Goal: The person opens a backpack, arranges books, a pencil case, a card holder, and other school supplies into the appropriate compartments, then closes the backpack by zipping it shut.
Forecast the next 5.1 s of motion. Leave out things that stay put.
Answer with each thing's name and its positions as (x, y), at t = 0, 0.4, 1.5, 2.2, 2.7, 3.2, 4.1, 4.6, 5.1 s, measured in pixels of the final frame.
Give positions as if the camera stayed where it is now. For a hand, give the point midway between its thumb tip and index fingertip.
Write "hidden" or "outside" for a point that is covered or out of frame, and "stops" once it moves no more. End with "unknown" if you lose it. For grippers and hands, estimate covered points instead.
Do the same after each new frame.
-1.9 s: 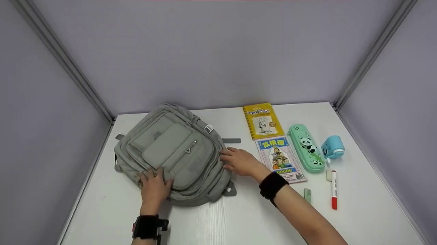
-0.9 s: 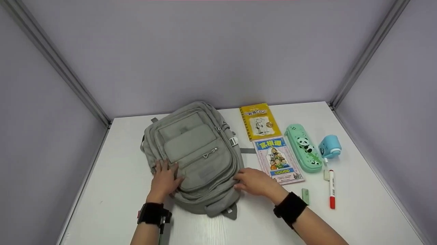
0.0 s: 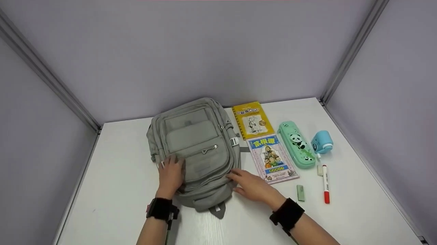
left hand: (185, 166) (206, 174) (202, 176) (200, 175) (201, 176) (200, 174) (200, 172) (200, 172) (204, 174)
right hand: (229, 182) (235, 149) (230, 143) (229, 139) (227, 147) (234, 151) (240, 168) (232, 188) (227, 191)

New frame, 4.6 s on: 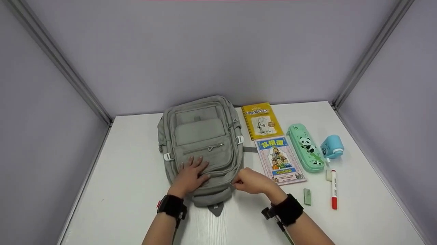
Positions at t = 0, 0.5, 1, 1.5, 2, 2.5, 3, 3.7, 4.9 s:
left hand: (207, 169) (210, 171) (220, 191) (222, 188) (222, 189) (213, 192) (193, 195) (186, 192) (176, 188)
right hand: (238, 187) (233, 189) (231, 192) (222, 191) (226, 181) (228, 182) (236, 179) (224, 185) (216, 183)

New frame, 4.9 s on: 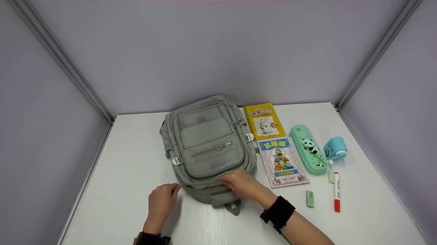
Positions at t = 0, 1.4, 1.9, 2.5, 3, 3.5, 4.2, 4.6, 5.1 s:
pink and blue illustrated book: (283, 162) (283, 162) (283, 162) (283, 162) (283, 162) (283, 162) (281, 162) (275, 163) (273, 166)
left hand: (179, 188) (165, 166) (165, 165) (206, 170) (209, 173) (198, 166) (179, 135) (169, 127) (166, 127)
right hand: (219, 184) (224, 187) (224, 184) (221, 173) (223, 164) (236, 150) (274, 168) (268, 172) (288, 177)

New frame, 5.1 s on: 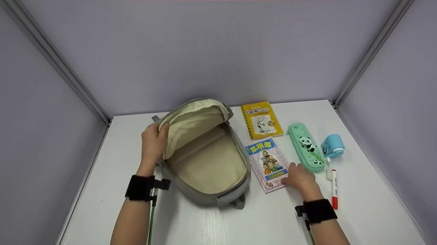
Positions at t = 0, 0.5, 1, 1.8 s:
pink and blue illustrated book: (270, 165) (270, 165) (271, 163) (268, 147)
right hand: (285, 176) (287, 181) (290, 173) (291, 150)

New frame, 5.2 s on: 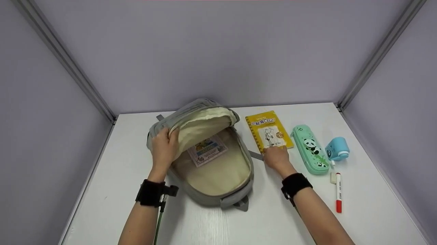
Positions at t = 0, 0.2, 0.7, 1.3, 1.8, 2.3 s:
yellow spiral notebook: (269, 132) (271, 136) (274, 149) stops
right hand: (264, 155) (266, 160) (269, 173) (288, 167) stops

